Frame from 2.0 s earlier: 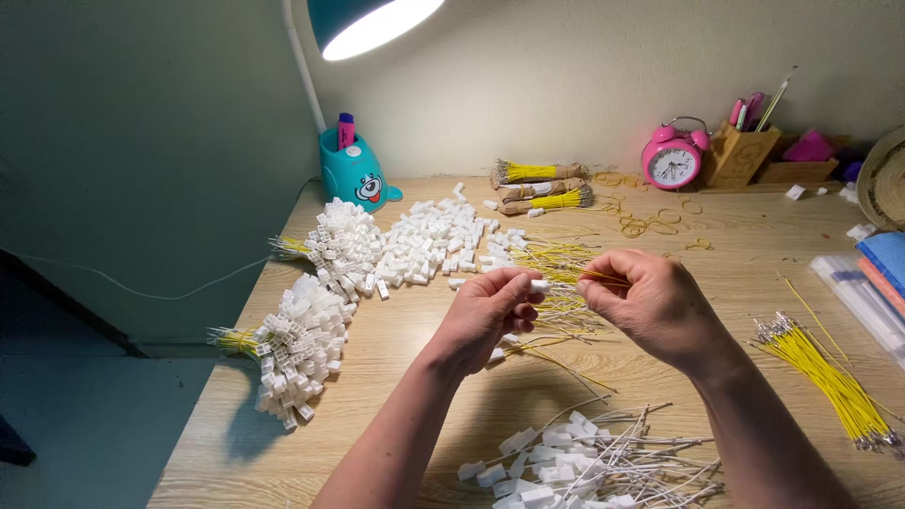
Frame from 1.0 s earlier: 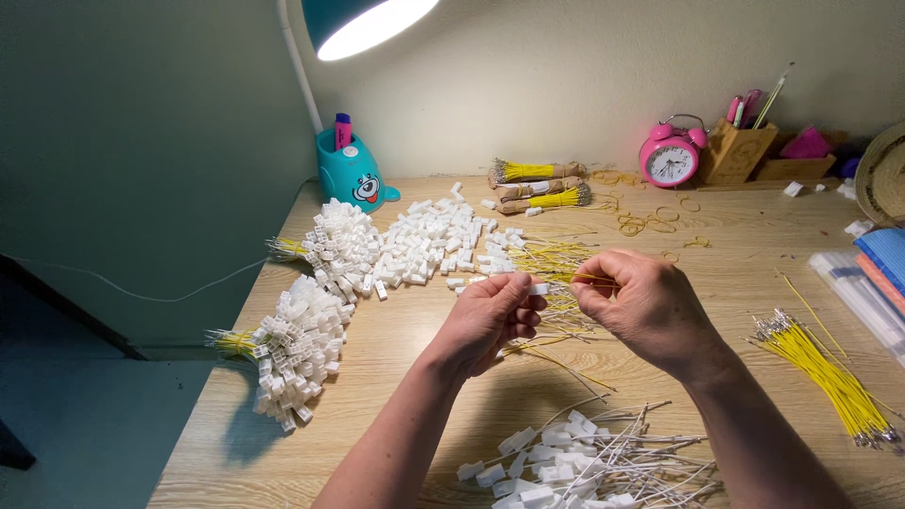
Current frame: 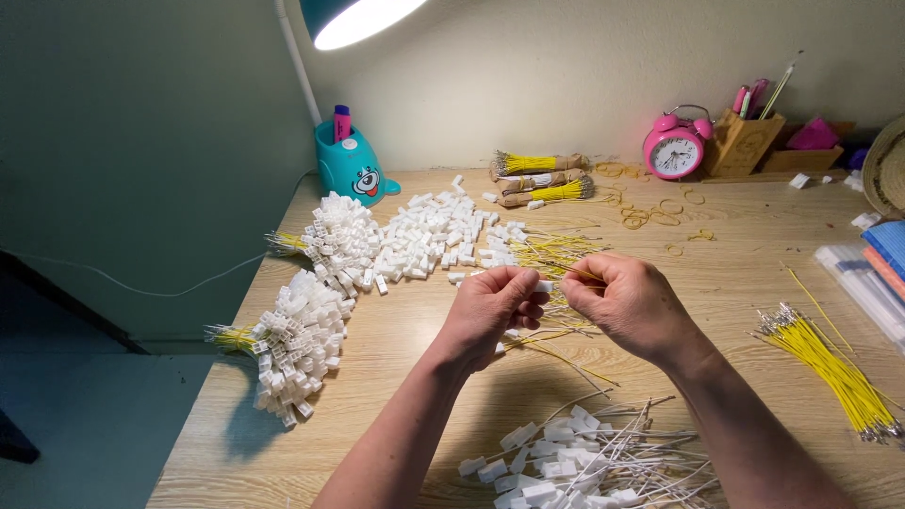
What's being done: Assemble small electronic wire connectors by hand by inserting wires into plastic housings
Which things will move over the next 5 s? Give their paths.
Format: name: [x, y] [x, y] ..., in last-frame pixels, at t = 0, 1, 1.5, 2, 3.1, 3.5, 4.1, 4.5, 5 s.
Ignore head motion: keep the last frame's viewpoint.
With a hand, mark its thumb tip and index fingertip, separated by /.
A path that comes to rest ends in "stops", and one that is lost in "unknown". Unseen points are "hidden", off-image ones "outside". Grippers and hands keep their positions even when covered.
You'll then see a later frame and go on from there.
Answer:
white connector with white wire: hidden hidden hidden hidden [520, 348] [532, 287] stops
left hand: [535, 272]/[542, 281] [539, 271]/[543, 254] [544, 271]/[546, 263] [540, 285]/[539, 274] [518, 361]/[527, 337] [518, 291]/[530, 278] [529, 280]/[539, 274] [520, 275]/[536, 278] [521, 277]/[537, 280]
right hand: [565, 293]/[566, 293] [573, 272]/[561, 291] [571, 274]/[558, 280] [575, 281]/[570, 281] [585, 267]/[584, 274] [580, 277]/[577, 279] [580, 281]/[579, 281] stops

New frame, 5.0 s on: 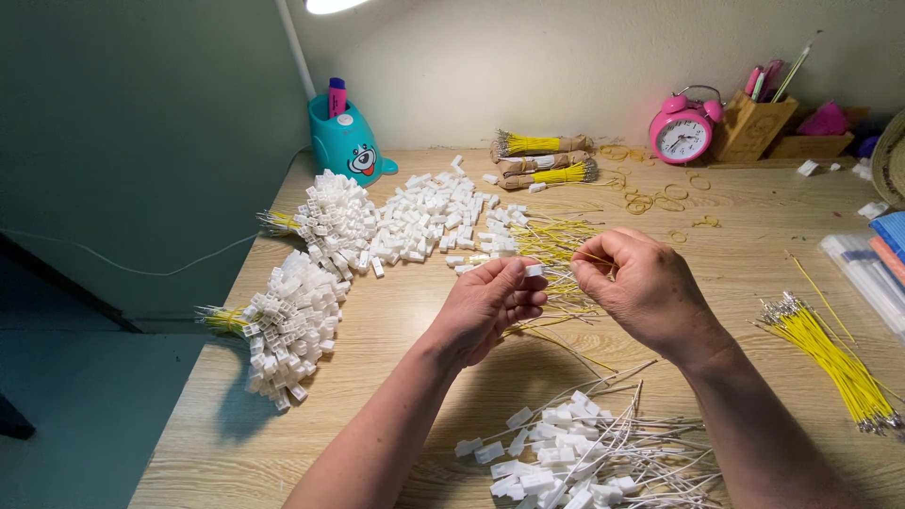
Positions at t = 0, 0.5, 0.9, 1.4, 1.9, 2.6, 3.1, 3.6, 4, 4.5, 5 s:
single yellow wire: [590, 257] [588, 261] [590, 261] [590, 257] [588, 257] [572, 266] [557, 268] hidden hidden hidden hidden
single yellow wire: hidden hidden hidden hidden hidden hidden [579, 243] [643, 197] [627, 204] [612, 213] [604, 219]
left hand: [521, 261]/[537, 265] [519, 260]/[535, 265] [518, 261]/[535, 264] [519, 263]/[537, 264] [522, 264]/[540, 268] [526, 265]/[539, 268] [527, 260]/[530, 257] [529, 400]/[530, 373] [519, 420]/[519, 423] [525, 430]/[524, 438] [522, 420]/[537, 414]
right hand: [576, 267]/[578, 267] [577, 269]/[578, 272] [580, 274]/[578, 275] [578, 272]/[577, 272] [579, 272]/[575, 272] [563, 276]/[564, 277] [580, 244]/[575, 248] [635, 210]/[621, 198] [625, 221]/[623, 215] [612, 230]/[612, 229] [613, 234]/[607, 233]

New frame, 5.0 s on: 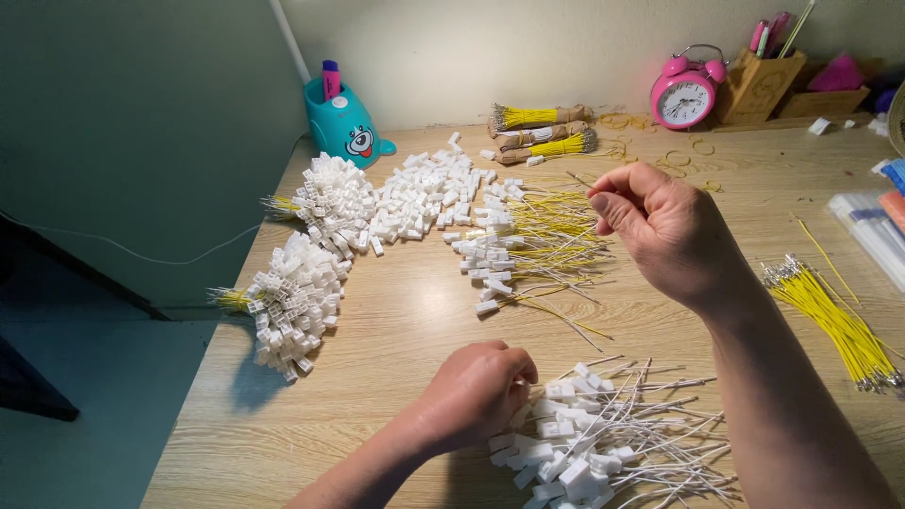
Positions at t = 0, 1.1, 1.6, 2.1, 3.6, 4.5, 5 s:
white connector with white wire: [532, 390] [524, 241] [525, 243] [533, 246] [537, 246] hidden hidden
single yellow wire: [587, 185] [559, 234] [562, 235] [556, 238] [548, 243] hidden hidden
left hand: [516, 387]/[531, 381] [517, 244]/[522, 228] [520, 246]/[524, 231] [525, 250]/[529, 234] [528, 247]/[529, 233] [468, 374]/[477, 347] [456, 395]/[461, 399]
right hand: [596, 200]/[591, 200] [565, 232]/[566, 240] [568, 237]/[573, 246] [555, 244]/[562, 253] [547, 245]/[548, 249] [752, 240]/[751, 236] [835, 291]/[835, 294]

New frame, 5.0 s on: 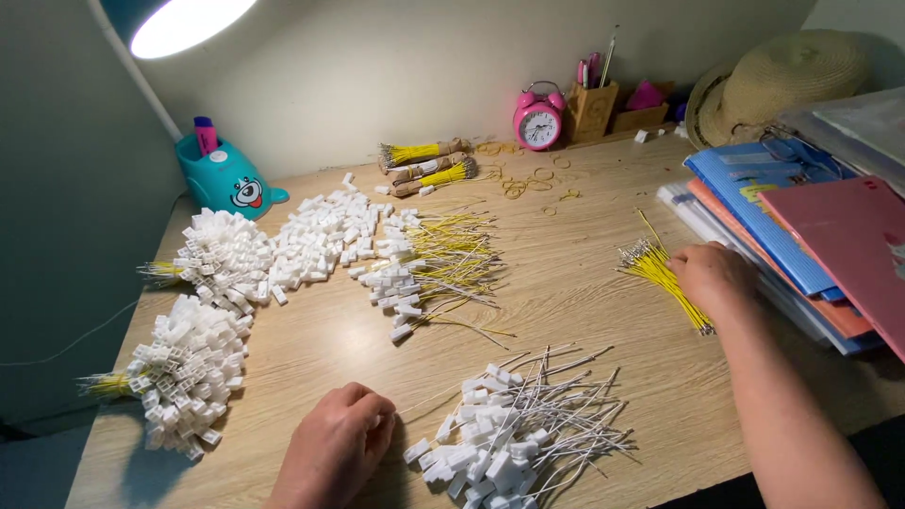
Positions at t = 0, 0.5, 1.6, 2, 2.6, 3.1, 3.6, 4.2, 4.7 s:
single yellow wire: [651, 230] [612, 231] [361, 251] [394, 257] [403, 241] [402, 239] [409, 243] [407, 248] [400, 243]
white connector with white wire: hidden hidden [401, 281] [413, 272] [415, 261] stops
left hand: [380, 427]/[385, 430] [420, 301]/[426, 296] [412, 289]/[405, 269] [411, 283]/[407, 263] [407, 264]/[412, 248] [406, 266]/[414, 248] stops
right hand: [671, 262]/[673, 264] [611, 233]/[625, 237] [413, 252]/[408, 254] [425, 263]/[428, 266] [437, 251]/[440, 251] [438, 255]/[443, 255] [432, 260]/[438, 261] stops

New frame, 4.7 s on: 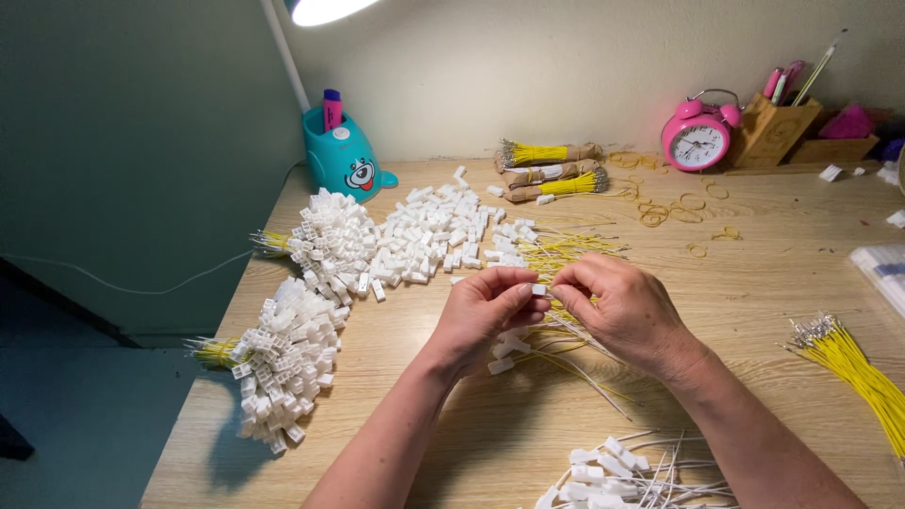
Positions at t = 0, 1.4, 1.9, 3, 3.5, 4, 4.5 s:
bundle of yellow wires: [857, 376] [857, 376] [863, 384] [854, 340] [625, 328] [640, 333] [684, 310]
pile of connectors with white wires: [622, 476] [622, 476] [622, 476] [622, 476] [622, 476] [622, 476] outside
left hand: [530, 289]/[534, 278] [539, 320]/[542, 278] [560, 336]/[556, 279] [538, 323]/[546, 286] [575, 301]/[571, 297] [559, 302]/[557, 307] [615, 446]/[607, 412]
right hand: [558, 285]/[562, 290] [562, 318]/[582, 258] [817, 349]/[879, 344] [809, 312]/[833, 329] [589, 292]/[600, 314] [589, 305]/[603, 318] [625, 283]/[638, 280]

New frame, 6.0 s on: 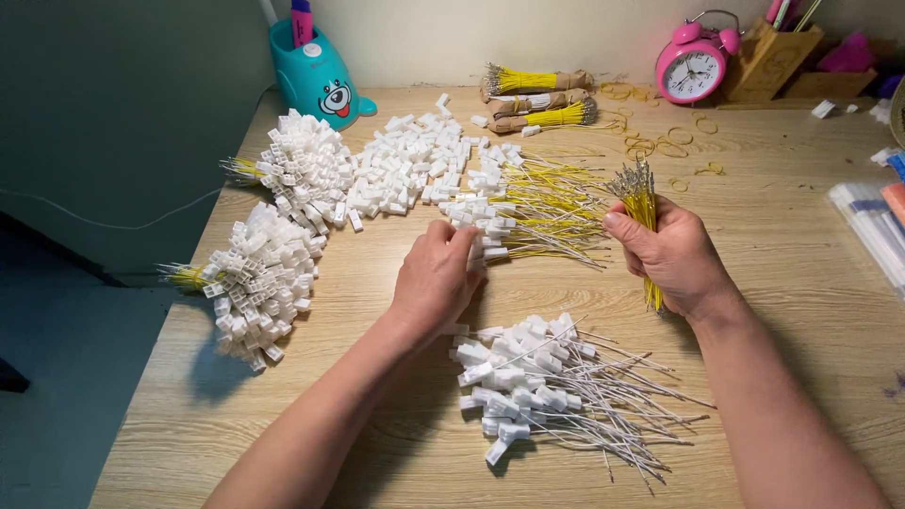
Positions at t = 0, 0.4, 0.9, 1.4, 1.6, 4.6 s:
bundle of yellow wires: [645, 235] [644, 235] [647, 232] [631, 244] [635, 244] [615, 252]
pile of connectors with yellow and white wires: [526, 205] [534, 192] stops
left hand: [475, 280]/[475, 235] [506, 246]/[502, 205] [543, 325]/[538, 305] [467, 394]/[488, 355] [470, 388]/[486, 361] unknown
right hand: [606, 213]/[616, 215] [605, 214]/[616, 216] [611, 208]/[621, 214] [594, 228]/[606, 235] [597, 227]/[606, 232] [578, 233]/[581, 238]

